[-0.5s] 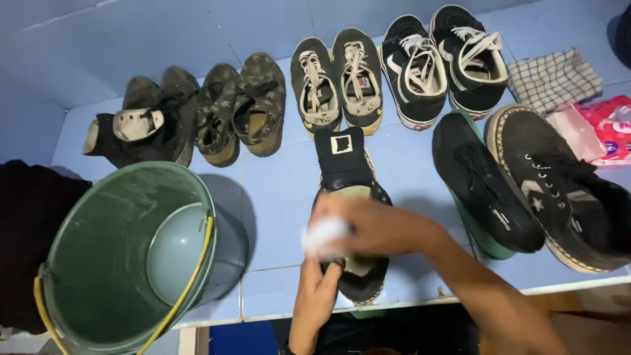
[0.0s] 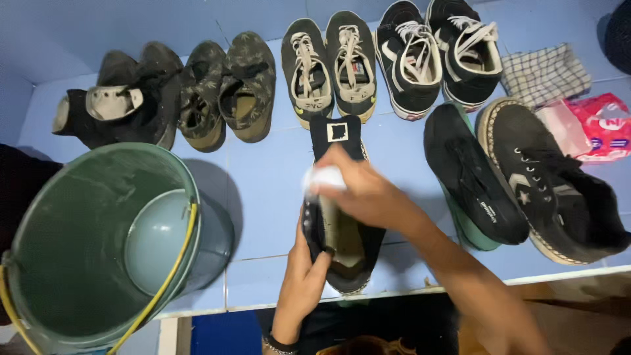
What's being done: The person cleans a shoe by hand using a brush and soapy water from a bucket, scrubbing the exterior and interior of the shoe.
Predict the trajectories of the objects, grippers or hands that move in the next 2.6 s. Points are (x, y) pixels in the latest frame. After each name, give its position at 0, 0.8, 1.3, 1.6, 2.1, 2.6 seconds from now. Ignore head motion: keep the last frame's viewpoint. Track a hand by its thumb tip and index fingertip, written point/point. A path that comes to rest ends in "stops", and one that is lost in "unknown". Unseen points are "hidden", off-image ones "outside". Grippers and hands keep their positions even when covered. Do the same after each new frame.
black unlaced sneaker with white square tongue label: (342, 212) (342, 217) (332, 212) (333, 210) (351, 218) (350, 202)
white scrub brush: (324, 180) (320, 205) (389, 171) (378, 182) (316, 201) (293, 207)
left hand: (326, 256)/(317, 214) (312, 251)/(318, 213) (296, 251)/(257, 224) (340, 263)/(280, 218) (305, 243)/(272, 201) (309, 249)/(284, 208)
right hand: (323, 213)/(312, 211) (316, 213)/(317, 194) (417, 177)/(406, 139) (405, 190)/(400, 156) (318, 213)/(308, 192) (297, 214)/(313, 208)

